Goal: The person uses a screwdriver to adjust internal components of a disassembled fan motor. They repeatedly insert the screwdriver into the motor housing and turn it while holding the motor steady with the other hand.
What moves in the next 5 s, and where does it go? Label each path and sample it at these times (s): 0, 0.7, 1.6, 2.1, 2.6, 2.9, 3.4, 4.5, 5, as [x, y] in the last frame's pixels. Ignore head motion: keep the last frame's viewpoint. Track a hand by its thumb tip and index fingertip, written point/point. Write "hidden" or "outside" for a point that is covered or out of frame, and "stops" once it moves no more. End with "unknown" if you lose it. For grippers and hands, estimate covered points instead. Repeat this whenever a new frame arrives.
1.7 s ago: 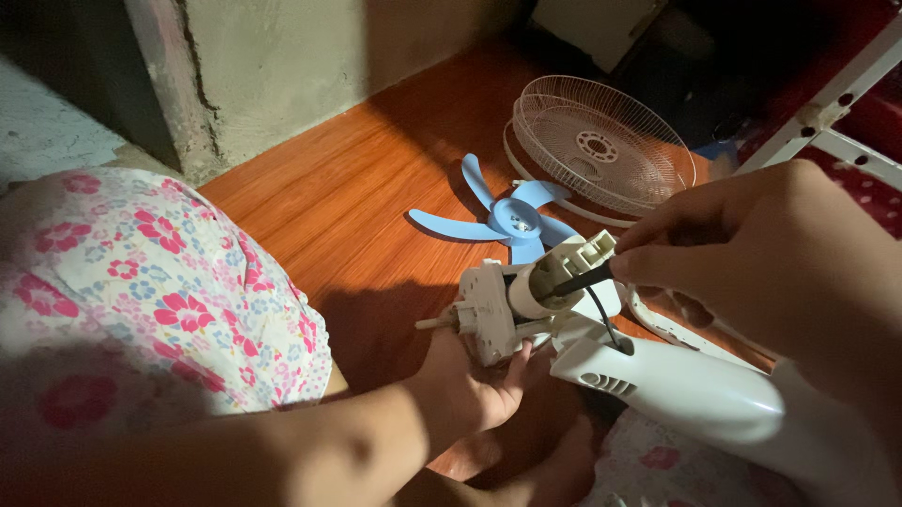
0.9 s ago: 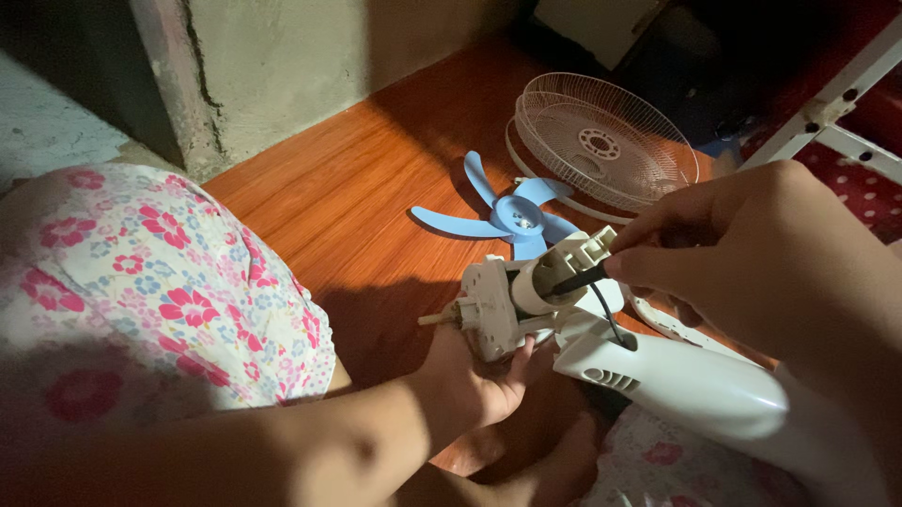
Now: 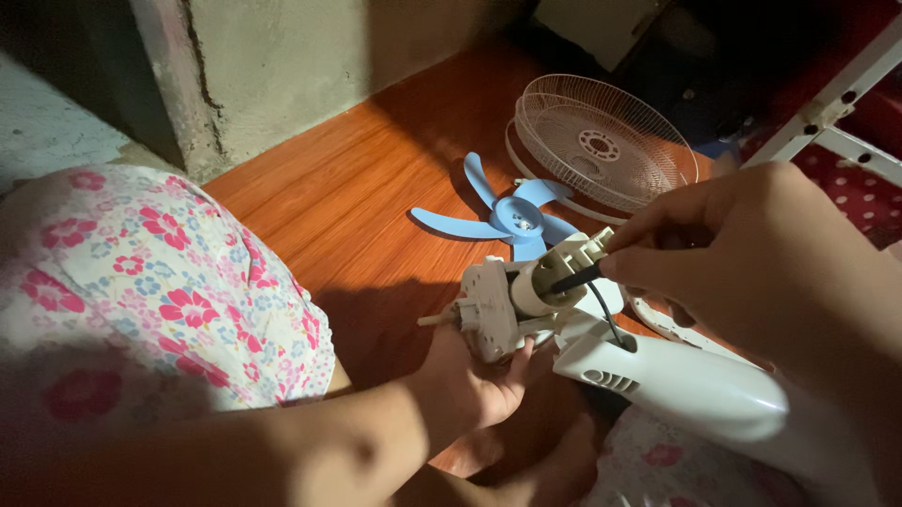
black screwdriver with orange end: [595, 273] [618, 272] [614, 272] [627, 249] [640, 245] [647, 266] [615, 305] [614, 300] [621, 295]
left hand: [463, 297]/[508, 304] [463, 295]/[512, 302] [460, 299]/[507, 302] [470, 294]/[515, 298] [465, 298]/[517, 307] [464, 291]/[520, 304] [460, 279]/[515, 297] stops
right hand: [621, 271]/[626, 260] [642, 265]/[655, 265] [637, 265]/[652, 260] [659, 245]/[669, 245] [680, 221]/[665, 216] [687, 255]/[674, 244] [639, 300]/[644, 280] [615, 313]/[628, 283] [624, 305]/[641, 272]

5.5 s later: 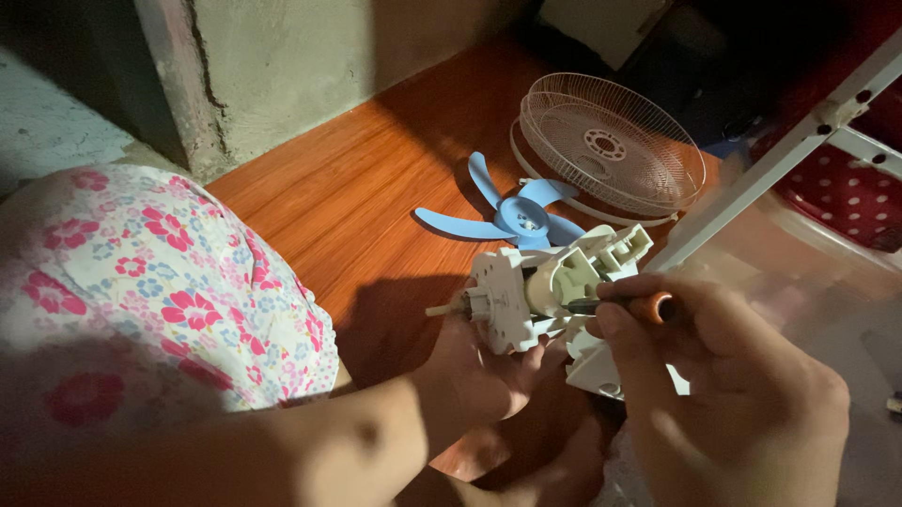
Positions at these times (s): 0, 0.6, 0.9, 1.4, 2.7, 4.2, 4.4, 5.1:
black screwdriver with orange end: [612, 306] [619, 303] [620, 298] [632, 289] [632, 286] [628, 288] [624, 288] [629, 278]
left hand: [471, 278]/[528, 294] [467, 280]/[517, 298] [471, 279]/[521, 298] [476, 280]/[527, 297] [481, 284]/[546, 298] [487, 290]/[556, 303] [489, 287]/[549, 300] [489, 298]/[543, 310]
right hand: [613, 321]/[617, 293] [619, 313]/[635, 289] [625, 308]/[637, 285] [646, 294]/[657, 272] [659, 284]/[660, 270] [653, 285]/[651, 270] [646, 285]/[643, 270] [599, 278]/[621, 250]

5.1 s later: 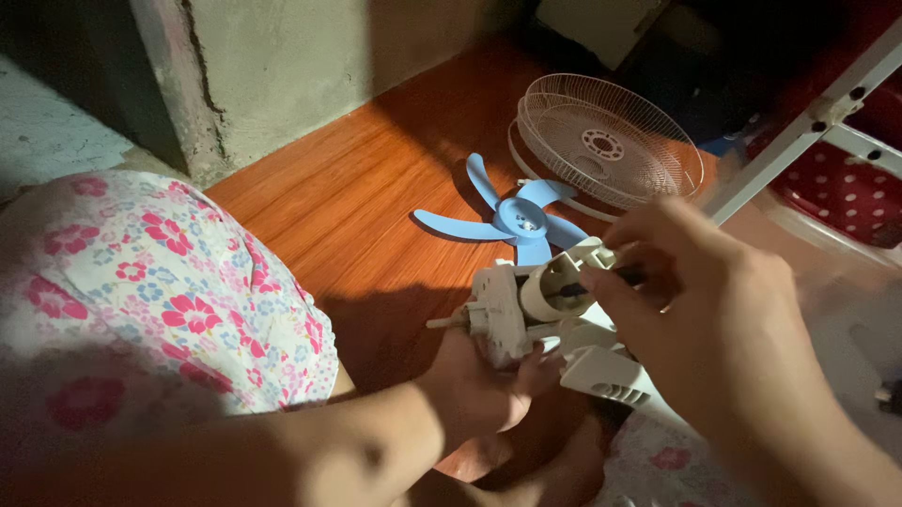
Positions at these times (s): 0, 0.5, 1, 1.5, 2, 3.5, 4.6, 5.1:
white fan motor assembly with neck: [550, 303] [550, 303] [565, 259] [564, 250] [558, 264] stops
black screwdriver with orange end: [622, 280] [610, 280] [607, 245] [609, 238] [619, 250] [596, 262] [629, 277] [613, 278]
left hand: [484, 301]/[539, 312] [472, 299]/[522, 312] [488, 268]/[544, 278] [492, 258]/[545, 274] [489, 253]/[544, 277] [496, 257]/[543, 265] [480, 259]/[535, 279] [478, 255]/[539, 276]
right hand: [592, 280]/[614, 251] [609, 306]/[629, 294] [617, 231]/[664, 248] [638, 240]/[685, 248] [624, 275]/[652, 239] [612, 257]/[647, 252] [623, 303]/[657, 264] [627, 260]/[669, 298]

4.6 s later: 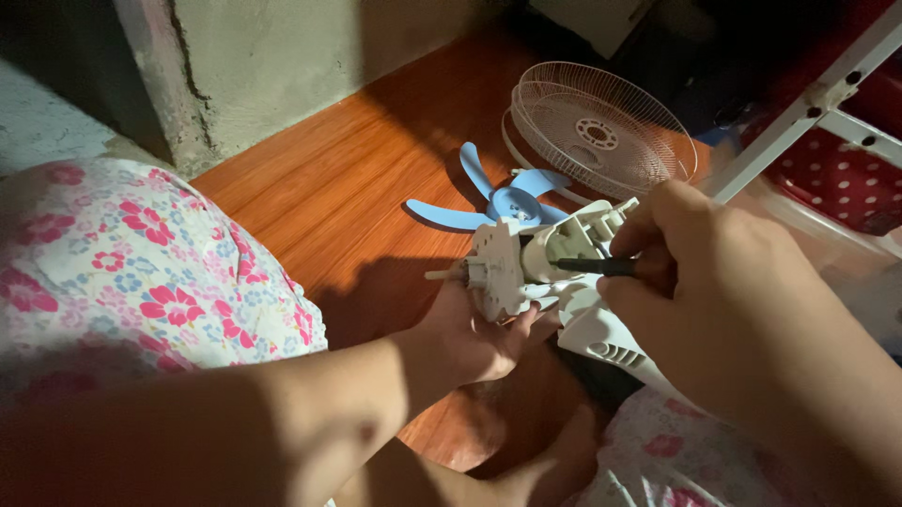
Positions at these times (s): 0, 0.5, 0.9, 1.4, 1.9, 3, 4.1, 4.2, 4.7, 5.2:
black screwdriver with orange end: [616, 266] [600, 267] [612, 269] [586, 273] [599, 273] [599, 271] [579, 285] [579, 281] [595, 293] [609, 291]
left hand: [470, 252]/[525, 271] [468, 248]/[529, 269] [467, 250]/[524, 267] [465, 238]/[534, 262] [458, 255]/[516, 266] [470, 243]/[530, 262] [468, 243]/[542, 262] [472, 243]/[537, 262] [468, 251]/[529, 261] [464, 251]/[517, 272]
right hand: [609, 292]/[644, 253] [613, 248]/[655, 286] [611, 294]/[639, 262] [607, 264]/[657, 305] [611, 291]/[635, 281] [595, 285]/[635, 293] [608, 285]/[653, 330] [605, 283]/[655, 316] [590, 306]/[620, 306] [597, 300]/[651, 310]

